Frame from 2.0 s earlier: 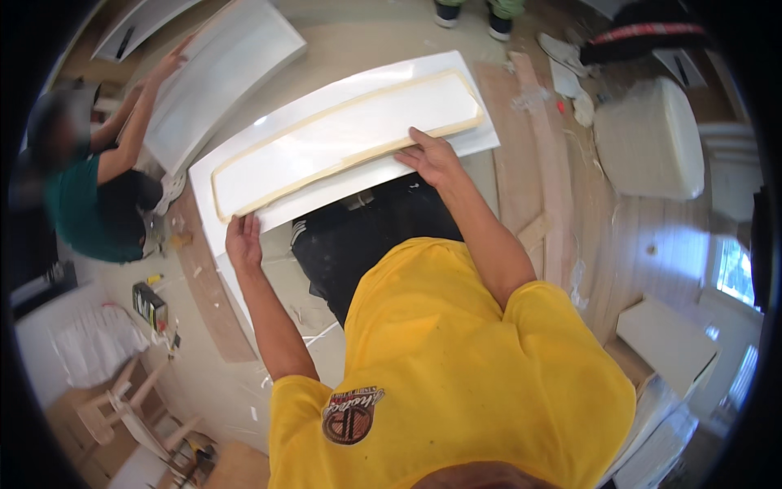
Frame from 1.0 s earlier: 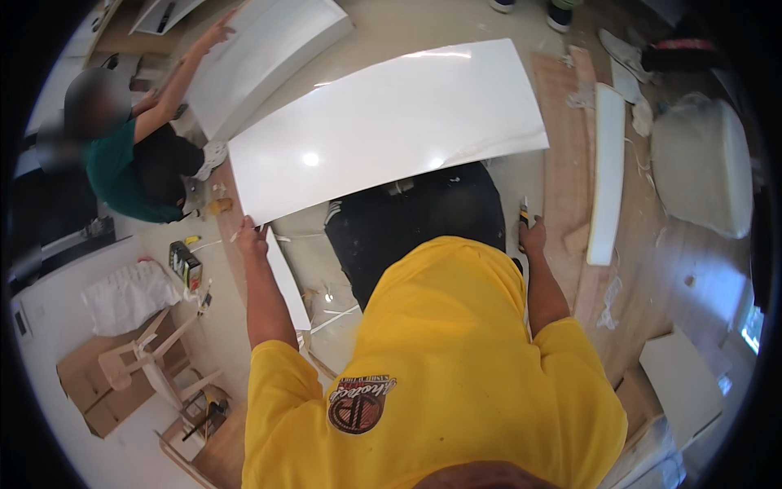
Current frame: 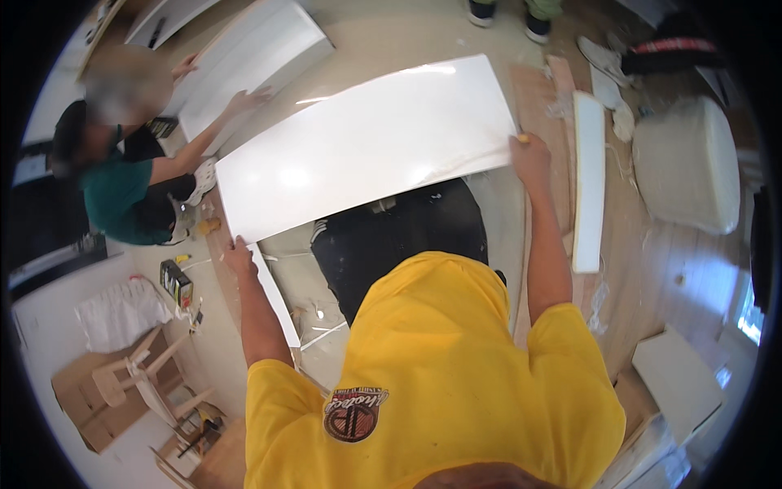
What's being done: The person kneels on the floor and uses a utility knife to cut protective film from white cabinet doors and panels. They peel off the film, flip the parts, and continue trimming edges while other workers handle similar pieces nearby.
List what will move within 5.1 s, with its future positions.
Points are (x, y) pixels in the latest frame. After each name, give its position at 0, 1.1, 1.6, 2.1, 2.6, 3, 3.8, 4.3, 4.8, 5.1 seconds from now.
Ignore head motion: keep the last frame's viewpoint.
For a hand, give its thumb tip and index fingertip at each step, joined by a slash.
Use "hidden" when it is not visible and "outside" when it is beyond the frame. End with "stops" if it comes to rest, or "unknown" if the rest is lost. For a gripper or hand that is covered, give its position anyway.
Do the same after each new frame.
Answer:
white drawer with glossy marble-look front: (367, 141) (369, 155) (433, 110) (414, 82) (383, 66) (339, 83) (337, 128) (357, 114) (358, 106) (358, 105)
yellow and black utility knife: (523, 141) (537, 171) (526, 278) (436, 271) (486, 196) (427, 216) (285, 322) (233, 303) (239, 291) (243, 290)
left hand: (234, 242)/(229, 241) (282, 238)/(272, 244) (339, 132)/(301, 130) (432, 188)/(397, 165) (386, 174)/(377, 163) (312, 196)/(316, 190) (297, 249)/(297, 244) (296, 254)/(303, 250) (292, 256)/(297, 254) (290, 257)/(295, 255)
right hand: (508, 138)/(517, 137) (537, 142)/(539, 142) (545, 233)/(550, 234) (465, 213)/(469, 207) (482, 137)/(490, 142) (405, 172)/(426, 171) (335, 236)/(343, 234) (296, 256)/(304, 251) stops

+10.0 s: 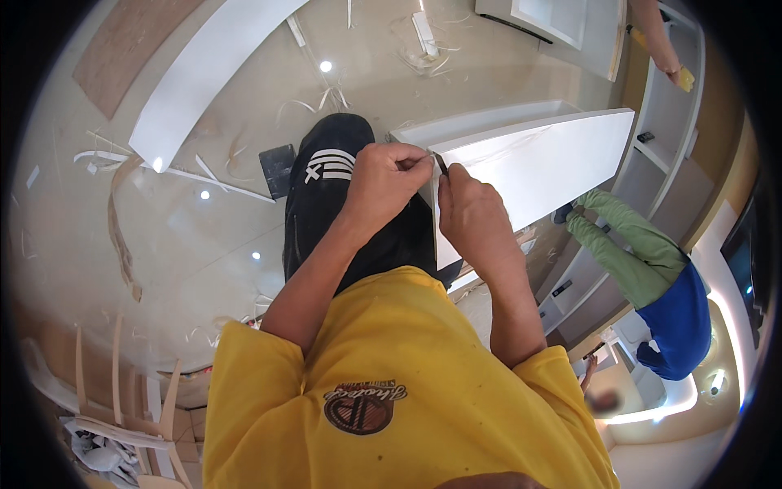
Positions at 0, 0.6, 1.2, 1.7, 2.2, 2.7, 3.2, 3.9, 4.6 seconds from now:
yellow and black utility knife: (448, 182) (446, 182) (463, 178) (450, 178) (448, 175) (463, 206) (457, 189) stops
left hand: (427, 164)/(428, 162) (426, 162)/(426, 163) (428, 161)/(425, 166) (427, 150)/(421, 158) (429, 150)/(421, 153) (412, 145)/(412, 137) (420, 159)/(424, 142) (430, 164)/(425, 161) (431, 164)/(422, 165)

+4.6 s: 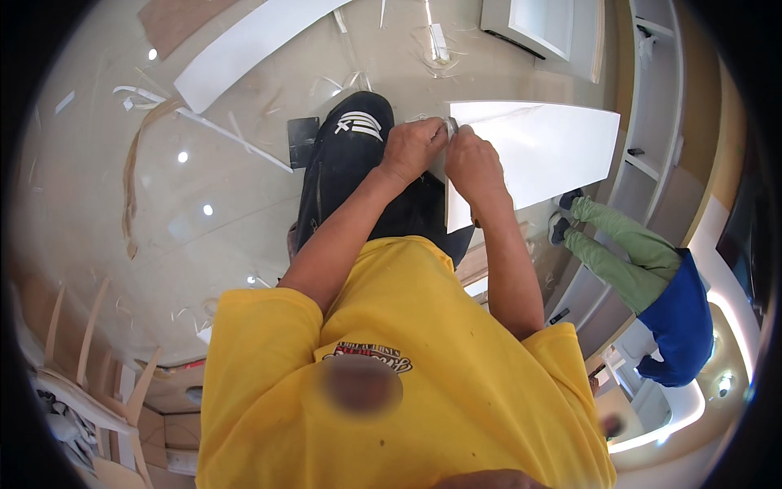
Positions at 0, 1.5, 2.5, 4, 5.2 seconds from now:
yellow and black utility knife: (462, 154) (462, 167) (460, 183) (473, 250) (462, 172)
thin white edge trimming strip: (445, 126) (436, 148) (436, 164) hidden (445, 149)
left hand: (444, 132)/(436, 134) (436, 158)/(430, 160) (429, 176)/(422, 180) (465, 140)/(453, 113) (440, 154)/(439, 152)
right hand: (452, 144)/(461, 145) (452, 167)/(460, 166) (454, 177)/(458, 176) (482, 228)/(483, 218) (455, 163)/(462, 169)

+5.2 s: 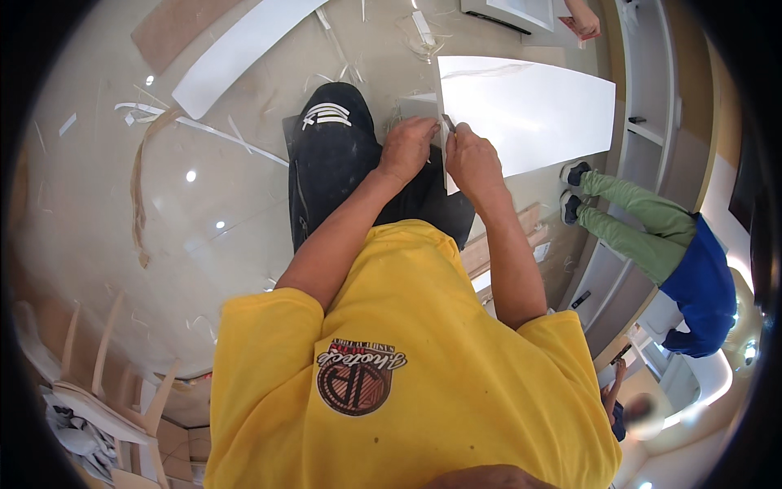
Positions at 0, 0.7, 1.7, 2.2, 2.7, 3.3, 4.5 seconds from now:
yellow and black utility knife: (458, 145) (457, 149) (454, 160) (452, 166) (451, 170) (458, 185) (464, 193)
thin white edge trimming strip: (439, 125) (437, 129) (435, 144) (431, 147) (429, 158) (434, 163) (423, 152)
left hand: (434, 130)/(434, 129) (430, 135)/(433, 131) (422, 148)/(425, 146) (418, 156)/(421, 156) (412, 168)/(419, 166) (414, 169)/(415, 172) (403, 158)/(404, 157)
right hand: (450, 137)/(459, 143) (451, 146)/(457, 149) (450, 158)/(454, 160) (450, 164)/(454, 169) (449, 172)/(453, 173) (455, 182)/(458, 184) (462, 189)/(465, 193)

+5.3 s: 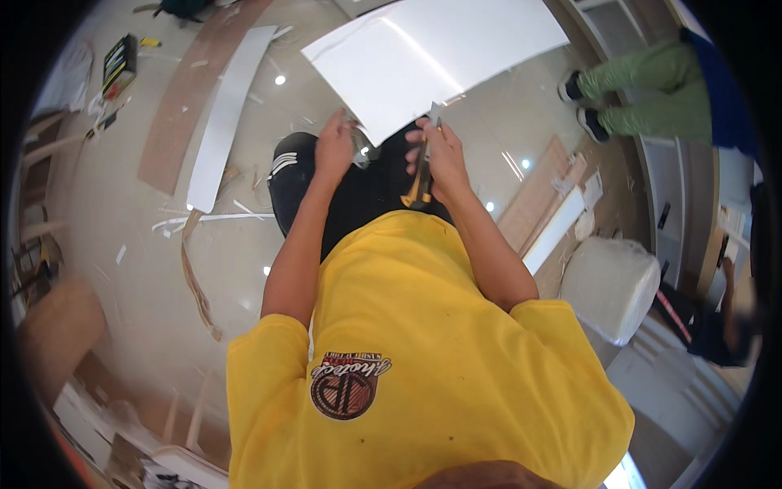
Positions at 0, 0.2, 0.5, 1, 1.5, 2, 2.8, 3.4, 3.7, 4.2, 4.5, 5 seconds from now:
white drawer with glossy marble-look front: (434, 46) (440, 50) (436, 48) (439, 47) (439, 47) (439, 47) (439, 47) (449, 59) (456, 60) (493, 76) (492, 76) (498, 85)
yellow and black utility knife: (424, 161) (418, 155) (397, 142) (400, 148) (399, 150) (406, 153) (440, 180) (405, 175) (444, 187) (509, 194) (532, 201) (509, 217)
thin white edge trimming strip: (363, 144) (376, 156) (377, 138) (388, 141) (391, 144) (398, 146) (376, 171) hidden hidden hidden hidden hidden
left hand: (347, 126)/(346, 112) (361, 138)/(363, 126) (374, 139)/(373, 131) (377, 147)/(380, 140) (381, 149)/(385, 146) (384, 152)/(388, 149) (367, 159)/(359, 149) (311, 105)/(303, 98) (354, 86)/(341, 94) (453, 153)/(444, 168) (454, 167)/(444, 163) (478, 77)/(468, 75)
right hand: (423, 125)/(416, 128) (405, 136)/(406, 140) (389, 141)/(401, 144) (396, 149)/(406, 150) (398, 153)/(405, 153) (403, 157)/(409, 156) (416, 161)/(429, 164) (400, 138)/(406, 148) (449, 158)/(450, 163) (533, 173)/(532, 176) (556, 179)/(552, 187) (523, 189)/(522, 194)

